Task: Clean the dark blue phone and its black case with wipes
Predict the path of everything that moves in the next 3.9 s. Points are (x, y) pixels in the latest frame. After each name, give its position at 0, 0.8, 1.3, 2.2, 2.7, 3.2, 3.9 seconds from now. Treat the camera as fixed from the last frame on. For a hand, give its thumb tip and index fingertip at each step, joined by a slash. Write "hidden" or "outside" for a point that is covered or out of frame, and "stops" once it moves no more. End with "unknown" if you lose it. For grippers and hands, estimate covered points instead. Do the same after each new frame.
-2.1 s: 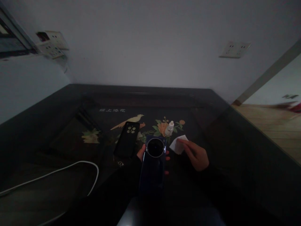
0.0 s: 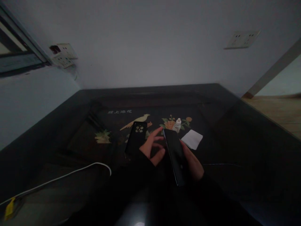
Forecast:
dark blue phone: hidden (180, 153) (179, 153) (176, 152) (167, 149) (166, 148) (165, 150)
black phone case: (136, 138) (148, 142) (164, 152) (169, 153) (164, 151) stops
left hand: (162, 148)/(156, 129) (145, 137)/(143, 135) (169, 152)/(163, 142) (175, 154)/(165, 141) (167, 146)/(159, 137) (163, 145)/(161, 136) (167, 150)/(160, 136)

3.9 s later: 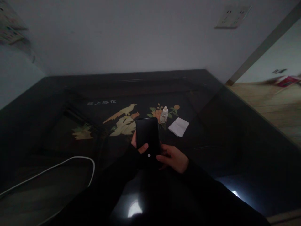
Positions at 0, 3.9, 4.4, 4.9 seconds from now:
dark blue phone: (148, 143) (151, 127) stops
black phone case: (148, 143) (151, 127) stops
white folded wipe: (179, 127) (170, 133) (167, 133) (167, 133)
left hand: (150, 143)/(144, 127) (145, 134)/(147, 124) (145, 134)/(148, 125) unknown
right hand: (157, 156)/(156, 155) (174, 145)/(169, 140) (174, 142)/(168, 140) (192, 122)/(187, 121)

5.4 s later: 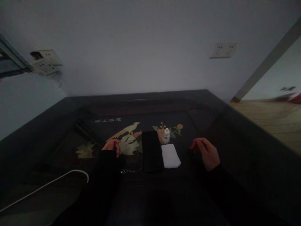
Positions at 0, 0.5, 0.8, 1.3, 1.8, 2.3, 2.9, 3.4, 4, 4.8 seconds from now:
left hand: (114, 140)/(119, 142) (117, 140)/(121, 142) (120, 141)/(125, 144) (145, 166)/(138, 145) (149, 175)/(140, 146) (149, 173)/(141, 145) (148, 173)/(141, 145) (149, 173)/(141, 145) (149, 174)/(140, 145) (154, 157)/(145, 142)
right hand: (197, 140)/(194, 142) (195, 141)/(195, 143) (196, 141)/(195, 145) (169, 156)/(166, 153) (163, 152)/(159, 151) (164, 152)/(159, 148) (164, 152)/(158, 147) (164, 153)/(158, 149) (164, 154)/(158, 147) (170, 163)/(160, 151)

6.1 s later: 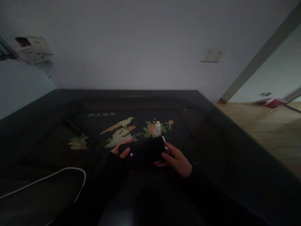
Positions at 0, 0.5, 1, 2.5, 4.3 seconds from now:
dark blue phone: (143, 152) (140, 155) (139, 155) (140, 157) (138, 160)
black phone case: (143, 153) (140, 156) (139, 156) (140, 157) (138, 160)
left hand: (130, 146)/(130, 141) (127, 147)/(125, 147) (127, 149)/(126, 148) (129, 147)/(128, 147) unknown
right hand: (162, 154)/(158, 142) (159, 166)/(155, 151) (158, 166)/(155, 153) (160, 162)/(152, 152) (157, 163)/(150, 156)

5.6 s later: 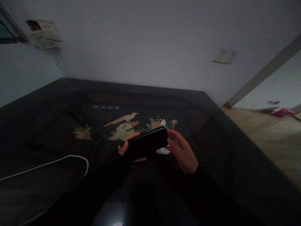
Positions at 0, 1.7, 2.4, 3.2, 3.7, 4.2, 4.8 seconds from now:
dark blue phone: (146, 144) (149, 137) (141, 136) (142, 136) (142, 137) (148, 132) (148, 132)
black phone case: (144, 146) (122, 135) (123, 138) (123, 140) (124, 137) (127, 134) (127, 134)
right hand: (168, 139)/(167, 131) (133, 138)/(145, 113) (126, 136)/(137, 123) unknown

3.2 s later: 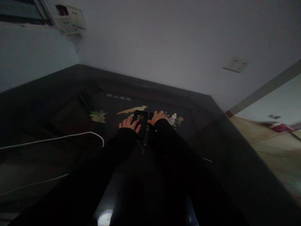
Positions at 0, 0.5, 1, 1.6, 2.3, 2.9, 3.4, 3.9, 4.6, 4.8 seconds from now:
dark blue phone: (154, 126) (155, 126) (160, 123) stops
black phone case: (139, 126) (140, 124) (144, 122) stops
small white bottle cap: (174, 116) (174, 116) (180, 115) (175, 115) (173, 114) (174, 114) (175, 113) (179, 121) (180, 116) (184, 108)
left hand: (139, 125)/(138, 120) (143, 125)/(143, 120) (161, 129)/(162, 125) (181, 121)/(175, 116) (178, 119)/(174, 115) stops

